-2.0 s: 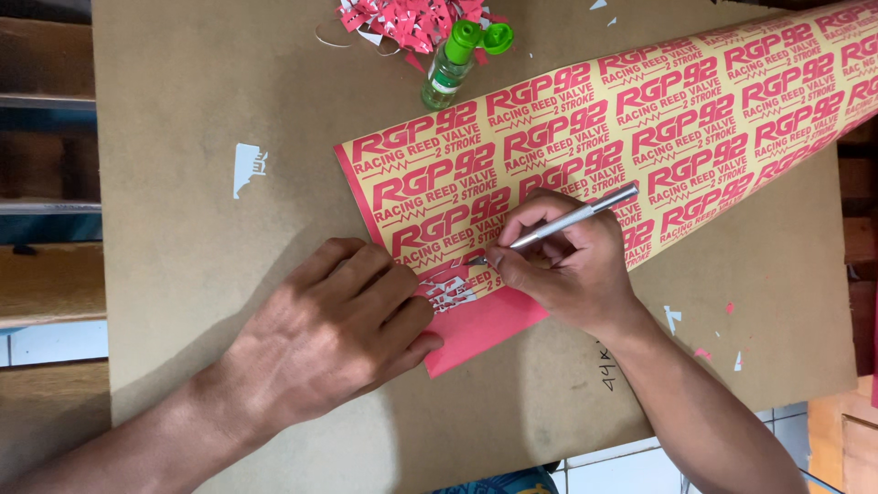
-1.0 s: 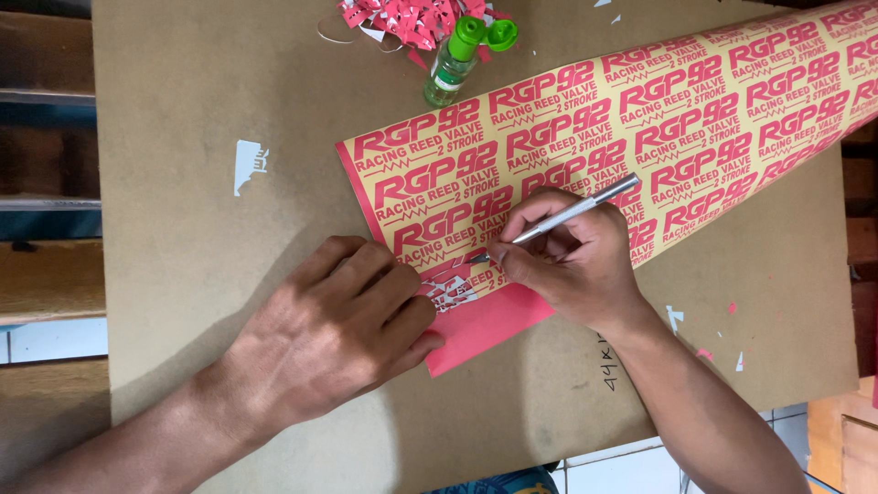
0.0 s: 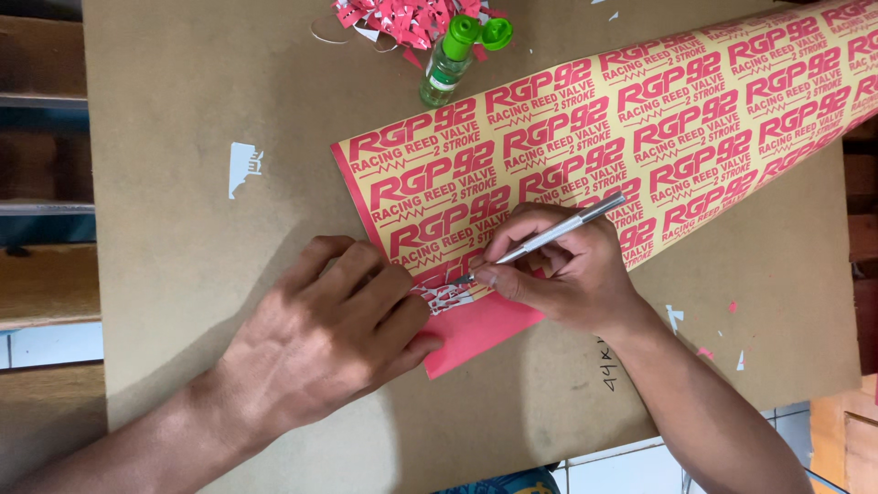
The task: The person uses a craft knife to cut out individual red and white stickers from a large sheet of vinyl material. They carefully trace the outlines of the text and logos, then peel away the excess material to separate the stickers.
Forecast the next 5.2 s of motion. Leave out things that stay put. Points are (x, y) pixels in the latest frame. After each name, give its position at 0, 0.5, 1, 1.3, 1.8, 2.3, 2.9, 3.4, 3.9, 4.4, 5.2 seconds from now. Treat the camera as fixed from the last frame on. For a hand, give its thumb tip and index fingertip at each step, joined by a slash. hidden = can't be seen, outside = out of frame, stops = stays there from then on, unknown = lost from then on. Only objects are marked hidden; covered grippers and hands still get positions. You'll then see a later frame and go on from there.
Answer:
silver craft knife: (543, 239) (564, 223) (553, 233) (549, 235) (552, 232) (552, 236) (543, 243) (558, 227) (542, 229) stops
left hand: (448, 324)/(397, 317) (450, 324)/(385, 318) (452, 327)/(383, 318) (452, 326)/(385, 317) (450, 325)/(383, 317) (449, 324)/(383, 317) stops
right hand: (478, 275)/(493, 260) (498, 255)/(515, 249) (488, 264)/(507, 258) (486, 263)/(503, 260) (489, 264)/(506, 258) (487, 268)/(503, 261) (482, 278)/(491, 266) (485, 258)/(500, 252) (477, 258)/(495, 254) (484, 256)/(498, 247) (486, 264)/(497, 251)

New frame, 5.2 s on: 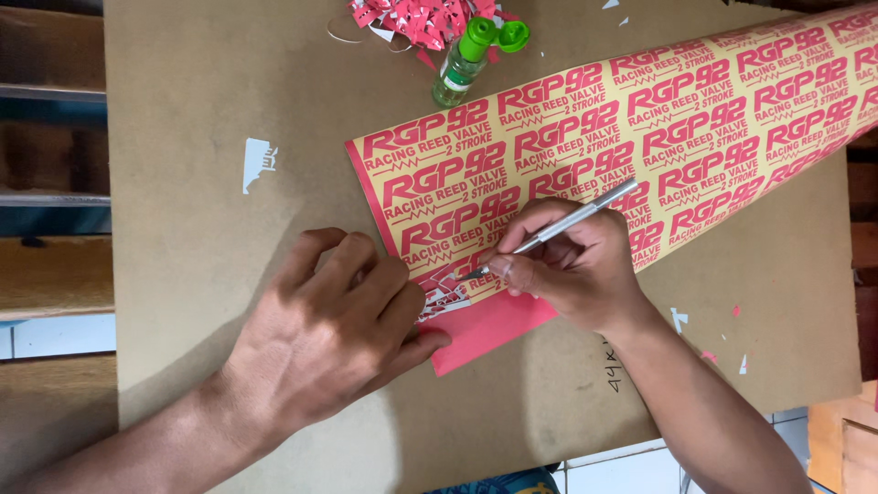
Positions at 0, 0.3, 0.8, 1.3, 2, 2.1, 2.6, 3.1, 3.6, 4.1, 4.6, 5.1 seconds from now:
silver craft knife: (554, 228) (574, 217) (569, 228) (584, 205) (552, 222) (556, 221) (563, 223) (564, 224) (562, 225) (562, 226) (563, 225) (544, 265)
lacy white and red strip of excess vinyl: (442, 296) (439, 296) (437, 297) (431, 300) (431, 300) (431, 301) (425, 299) (418, 301) (413, 303) (407, 304) stops
left hand: (459, 324)/(388, 308) (459, 325)/(386, 309) (450, 323)/(385, 307) (445, 323)/(386, 303) (437, 330)/(384, 308) (437, 326)/(385, 305) (432, 323)/(375, 303) (431, 315)/(362, 303) (422, 308)/(357, 302) (418, 317)/(353, 302) (411, 328)/(340, 306) (408, 324)/(343, 300)
right hand: (494, 263)/(505, 251) (512, 248)/(530, 238) (504, 265)/(518, 257) (536, 230)/(544, 217) (490, 246)/(511, 240) (492, 245)/(516, 238) (500, 250)/(519, 246) (500, 253)/(520, 248) (496, 254)/(516, 248) (497, 253)/(518, 246) (499, 252)/(518, 246) (477, 267)/(476, 255)

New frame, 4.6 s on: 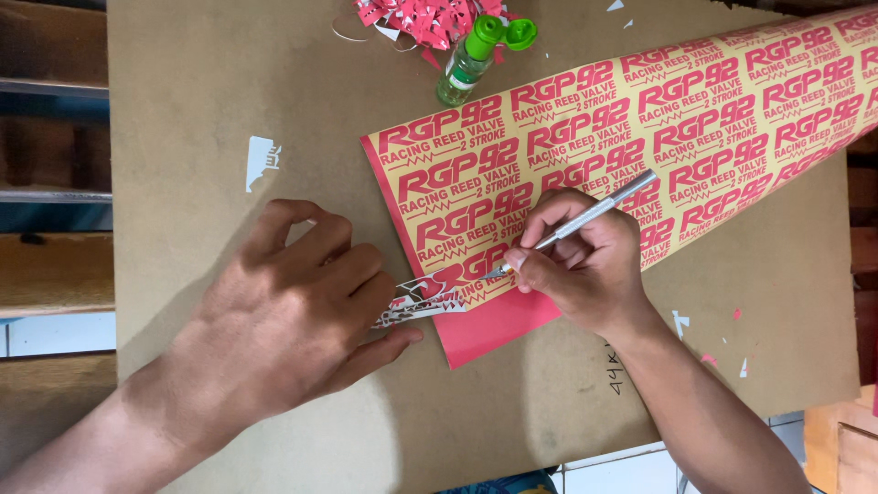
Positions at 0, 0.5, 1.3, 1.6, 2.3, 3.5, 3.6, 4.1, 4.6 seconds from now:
silver craft knife: (573, 224) (557, 263) (512, 272) (515, 272) (513, 274) (587, 263) (578, 243) (559, 246) (553, 249)
left hand: (423, 327)/(353, 305) (421, 323)/(356, 298) (423, 342)/(359, 315) (420, 350)/(362, 316) (415, 355)/(360, 322) stops
right hand: (509, 252)/(529, 245) (490, 266)/(489, 254) (456, 291)/(466, 258) (460, 296)/(469, 260) (456, 294)/(466, 260) (535, 259)/(514, 246) (523, 255)/(522, 244) (500, 261)/(522, 258) (495, 262)/(517, 261)

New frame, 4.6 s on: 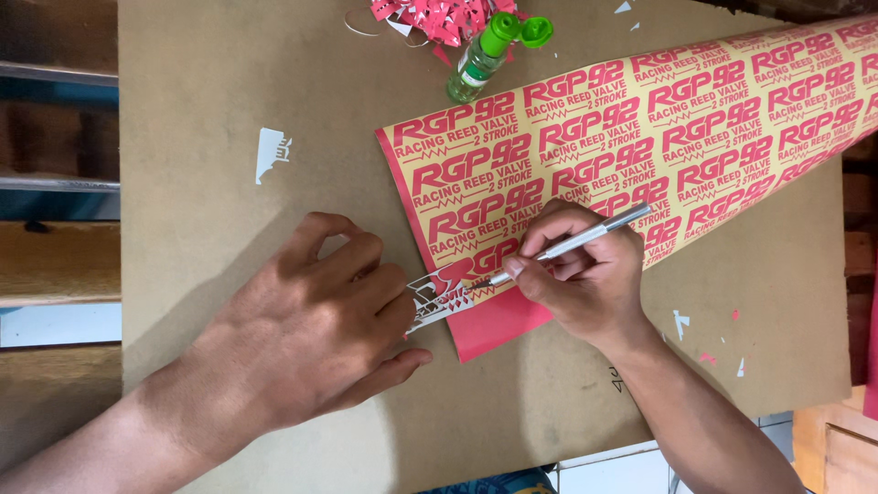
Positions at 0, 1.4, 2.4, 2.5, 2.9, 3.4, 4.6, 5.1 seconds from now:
silver craft knife: (565, 246) (531, 257) (661, 228) (648, 219) (573, 235) (566, 228) (554, 252) (533, 268)
right hand: (506, 258)/(529, 257) (461, 283)/(481, 245) (609, 232)/(577, 217) (587, 241)/(571, 231) (510, 248)/(535, 244) (503, 244)/(526, 240) (501, 279)/(516, 267) (480, 293)/(494, 281)

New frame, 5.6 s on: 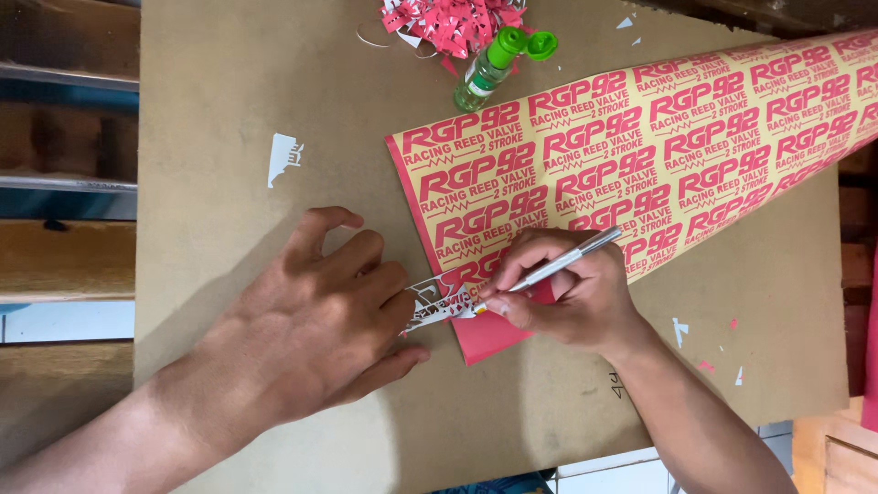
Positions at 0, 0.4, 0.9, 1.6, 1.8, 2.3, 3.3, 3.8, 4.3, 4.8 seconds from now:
silver craft knife: (545, 270) (541, 268) (544, 262) (584, 216) (575, 224) (557, 244) stops
lacy white and red strip of excess vinyl: (432, 305) (428, 301) (428, 297) (419, 304) (415, 307) stops
left hand: (424, 354)/(367, 314) (448, 316)/(368, 308) (446, 295)/(372, 308) (424, 331)/(367, 315) (422, 343)/(366, 320) (418, 347)/(360, 322) (400, 373)/(356, 323) stops
right hand: (487, 300)/(502, 287) (488, 299)/(497, 282) (495, 292)/(505, 274) (534, 233)/(555, 215) (525, 248)/(549, 217) (509, 274)/(528, 257) stops

